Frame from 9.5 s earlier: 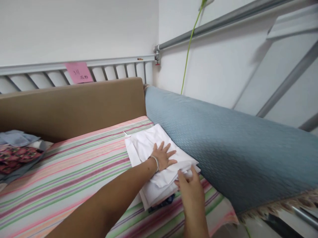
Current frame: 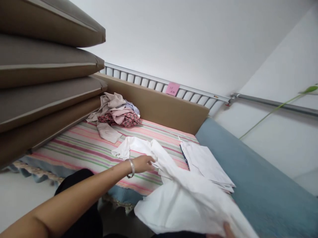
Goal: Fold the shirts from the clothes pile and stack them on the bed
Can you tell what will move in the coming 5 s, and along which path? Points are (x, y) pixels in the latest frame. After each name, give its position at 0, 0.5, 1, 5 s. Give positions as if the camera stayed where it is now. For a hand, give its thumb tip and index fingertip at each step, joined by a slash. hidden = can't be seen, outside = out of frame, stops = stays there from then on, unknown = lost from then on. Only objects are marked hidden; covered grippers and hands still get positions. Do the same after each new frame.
white button-up shirt: (181, 192) (168, 190) (170, 187) (139, 168)
left hand: (155, 170)/(157, 164) (148, 173)/(147, 170) (166, 165)/(159, 167) (100, 172)/(98, 167)

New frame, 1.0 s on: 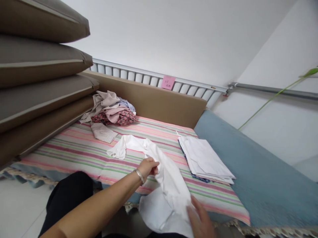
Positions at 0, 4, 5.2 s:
white button-up shirt: (166, 185) (136, 167) (135, 170)
left hand: (161, 163)/(154, 166) (95, 175)/(93, 169) (87, 180)/(83, 185)
right hand: (180, 204)/(184, 190) (187, 173)/(188, 173) (174, 201)/(173, 203)

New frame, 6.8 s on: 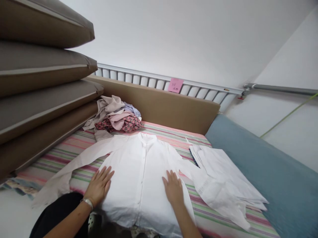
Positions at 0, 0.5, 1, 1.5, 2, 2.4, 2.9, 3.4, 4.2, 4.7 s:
white button-up shirt: (143, 178) (143, 178) (143, 178) (143, 178) (143, 177) (142, 177) (142, 176) (142, 175) (144, 169) (146, 168)
left hand: (109, 181)/(114, 172) (116, 179)/(120, 171) (148, 168)/(147, 158) (150, 166)/(150, 157) (147, 157)/(145, 151) (142, 147)/(142, 147) (146, 144)/(146, 147) (146, 145)/(145, 144) (149, 143)/(147, 142) (149, 143)/(149, 140)
right hand: (163, 179)/(167, 172) (172, 178)/(176, 171) stops

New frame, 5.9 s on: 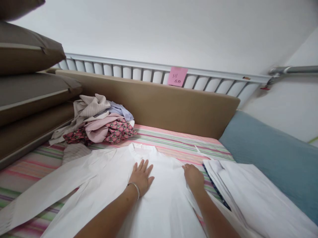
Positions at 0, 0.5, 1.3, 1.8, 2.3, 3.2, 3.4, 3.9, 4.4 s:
white button-up shirt: (142, 197) (137, 198) (138, 193) (134, 208) (134, 208) (131, 217) (132, 212) (133, 203) (134, 210)
right hand: (187, 165)/(186, 167) (158, 167)/(162, 159) (158, 166)/(162, 157) (157, 164)/(160, 157) outside outside outside outside outside

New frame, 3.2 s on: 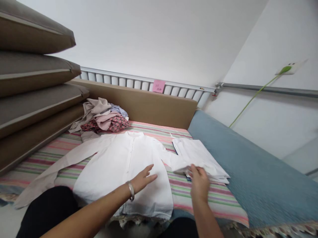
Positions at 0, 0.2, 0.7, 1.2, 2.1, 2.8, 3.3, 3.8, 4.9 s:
white button-up shirt: (128, 173) (129, 172) (129, 170) (130, 173) (124, 170) (121, 170) (120, 171) hidden (116, 162)
left hand: (156, 176)/(154, 165) (154, 153)/(153, 153) (155, 140)/(156, 142) (157, 131)/(156, 132) unknown
right hand: (191, 165)/(191, 167) (151, 168)/(148, 161) (173, 201)/(176, 204) (166, 211)/(166, 216) (147, 213)/(144, 212) (138, 218)/(137, 215) (148, 214)/(151, 212) unknown

